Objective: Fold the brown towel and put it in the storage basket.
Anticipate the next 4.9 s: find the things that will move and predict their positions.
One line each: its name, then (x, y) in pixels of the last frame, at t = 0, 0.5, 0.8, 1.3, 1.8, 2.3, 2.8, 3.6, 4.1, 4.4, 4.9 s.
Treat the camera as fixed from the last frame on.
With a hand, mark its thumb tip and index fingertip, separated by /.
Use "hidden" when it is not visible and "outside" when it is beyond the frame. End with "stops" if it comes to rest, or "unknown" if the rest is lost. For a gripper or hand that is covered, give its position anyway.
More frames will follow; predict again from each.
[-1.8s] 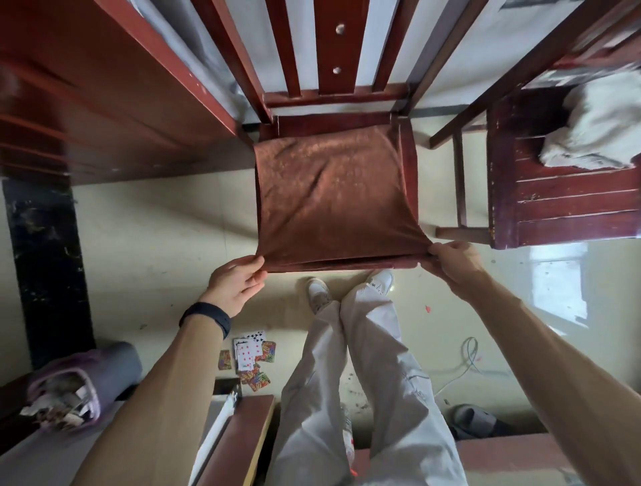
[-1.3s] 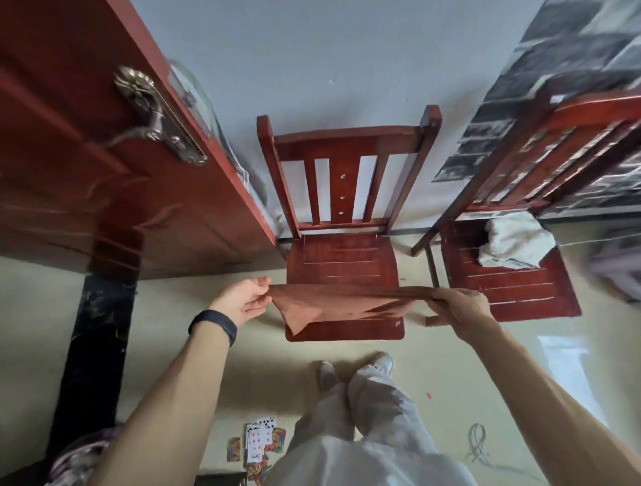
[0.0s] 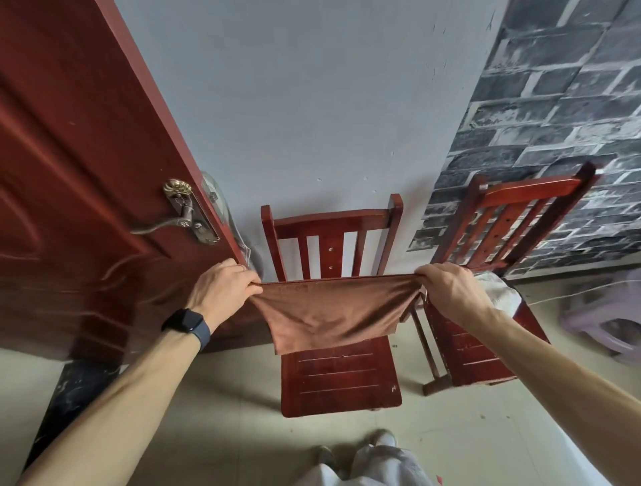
brown towel: (335, 314) (336, 314) (338, 312) (339, 308) (336, 371) (335, 360) (335, 363) (342, 350) (338, 340) (338, 341) (344, 374)
left hand: (259, 291)/(253, 287) (249, 296)/(252, 294) (258, 295)/(259, 291) (272, 320)/(276, 317) (286, 410)/(286, 407) (293, 340)/(292, 344) (290, 341)/(287, 342) (324, 339)/(325, 321) (331, 378)/(318, 365) (328, 396)/(326, 401) (323, 424)/(314, 421)
right hand: (422, 277)/(420, 275) (416, 297)/(416, 302) (410, 284)/(410, 283) (411, 314)/(408, 312) (399, 415)/(397, 411) (378, 335)/(380, 338) (378, 336)/(381, 339) (368, 370)/(382, 355) (368, 382)/(377, 381) (364, 381)/(371, 384) (375, 432)/(380, 425)

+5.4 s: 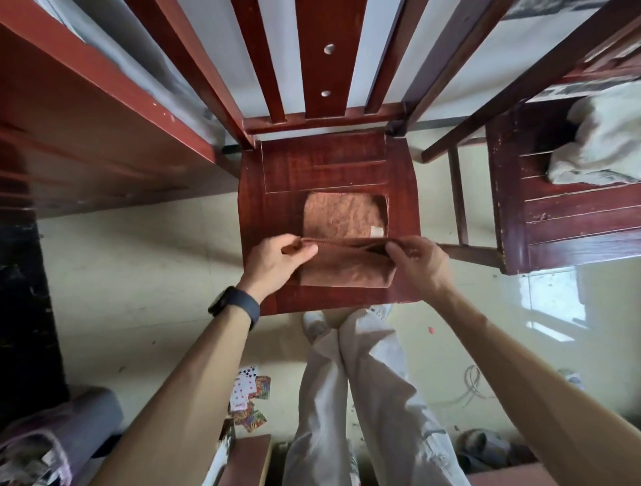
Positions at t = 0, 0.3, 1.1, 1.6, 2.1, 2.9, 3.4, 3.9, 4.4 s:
brown towel: (346, 240) (344, 240) (346, 240) (345, 239) (343, 239) (400, 249) outside hidden hidden
left hand: (314, 246)/(308, 252) (317, 207)/(310, 217) (314, 188)/(305, 198) (333, 234)/(332, 206) (312, 225)/(296, 223) (384, 242)/(339, 203) unknown
right hand: (388, 245)/(390, 247) (369, 232)/(376, 225) (388, 195)/(391, 205) (357, 228)/(367, 201) (372, 227)/(387, 228) (523, 283)/(514, 244) unknown

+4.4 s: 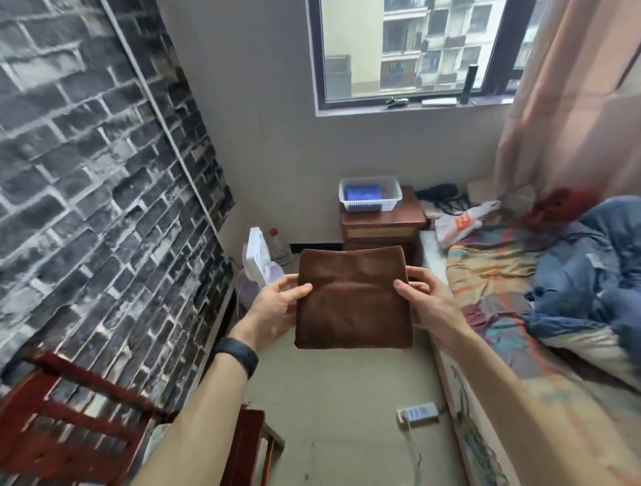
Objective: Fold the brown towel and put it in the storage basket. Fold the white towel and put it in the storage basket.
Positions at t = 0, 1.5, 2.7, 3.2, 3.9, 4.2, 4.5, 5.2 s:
brown towel: (354, 299) (366, 190) (364, 196) (362, 199) (362, 199) (362, 199) (362, 199) hidden
left hand: (312, 285)/(312, 279) (348, 175)/(350, 179) (347, 180)/(343, 180) (359, 188)/(356, 184) (359, 195)/(356, 188) (359, 186)/(357, 181) (341, 174)/(337, 167) (262, 261)/(242, 263)
right hand: (395, 281)/(396, 270) (380, 176)/(379, 176) (379, 183)/(380, 184) (369, 187)/(371, 184) (367, 192)/(371, 189) (368, 185)/(370, 181) (360, 172)/(356, 170) (271, 228)/(268, 234)

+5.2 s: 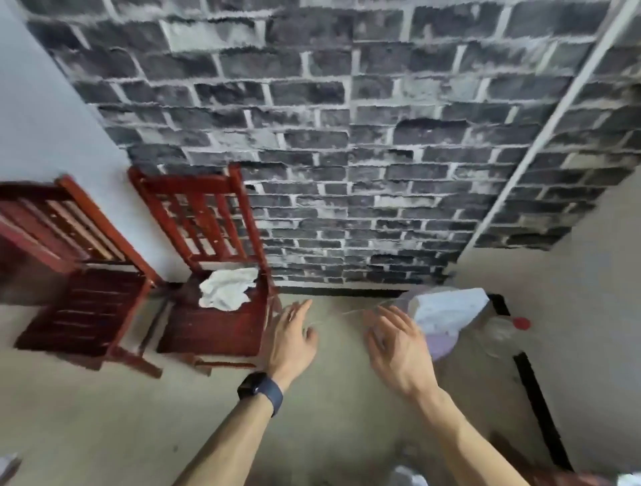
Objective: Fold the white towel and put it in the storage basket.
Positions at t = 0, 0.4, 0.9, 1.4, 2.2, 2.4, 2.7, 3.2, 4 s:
white towel: (228, 288) (228, 288) (228, 288) (227, 284) (147, 261) (138, 264) (121, 258) (117, 257) (83, 241)
left hand: (312, 326)/(309, 298) (180, 319)/(167, 297) (143, 296)/(135, 283) (182, 319)/(185, 303) (151, 273)/(157, 269) (135, 274)/(132, 261) (121, 270)/(144, 273) (86, 231)/(106, 235) (92, 225)/(107, 210)
right hand: (368, 329)/(365, 326) (226, 304)/(231, 296) (197, 276)/(203, 274) (226, 294)/(245, 301) (159, 248)/(165, 255) (122, 232)/(126, 235) (113, 212)/(115, 217) (162, 216)/(176, 228) (90, 178)/(91, 177)

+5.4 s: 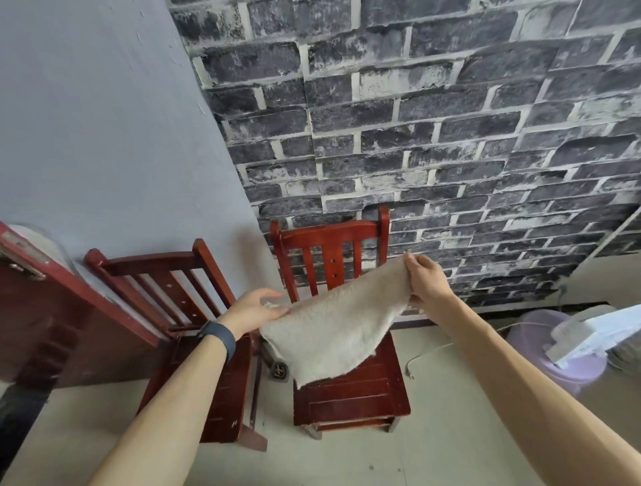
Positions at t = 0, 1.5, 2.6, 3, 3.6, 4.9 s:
white towel: (339, 325) (344, 351) (347, 408) (348, 385) (340, 351) (341, 345)
left hand: (292, 307)/(287, 295) (283, 316)/(294, 313) (290, 409)/(288, 393) (291, 400)/(291, 397) (305, 331)/(302, 324) (307, 370)/(306, 372)
right hand: (406, 251)/(397, 259) (420, 301)/(414, 300) (406, 382)/(402, 371) (411, 387)/(407, 382) (377, 330)/(382, 319) (382, 362)/(382, 365)

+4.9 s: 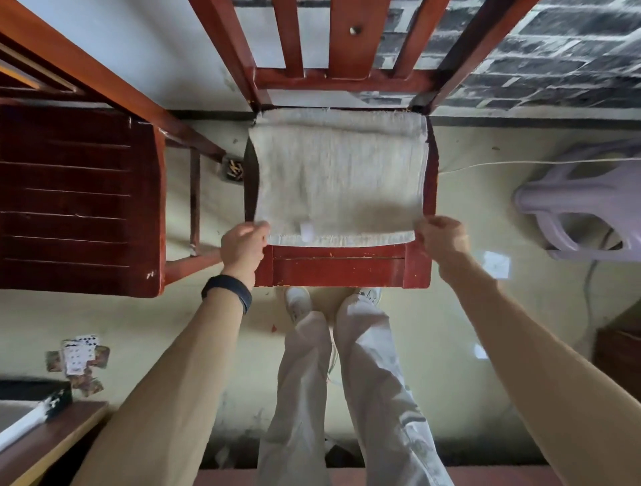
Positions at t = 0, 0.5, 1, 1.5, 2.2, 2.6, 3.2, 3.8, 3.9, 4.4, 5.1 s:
white towel: (340, 178) (340, 180) (341, 183) (276, 292) hidden hidden (337, 204) (334, 230) (334, 227) (332, 221) (339, 214)
left hand: (266, 221)/(266, 223) (268, 232)/(260, 234) (243, 220)/(227, 224) unknown
right hand: (414, 221)/(412, 226) (405, 237)/(417, 236) (446, 215)/(460, 219) outside unknown

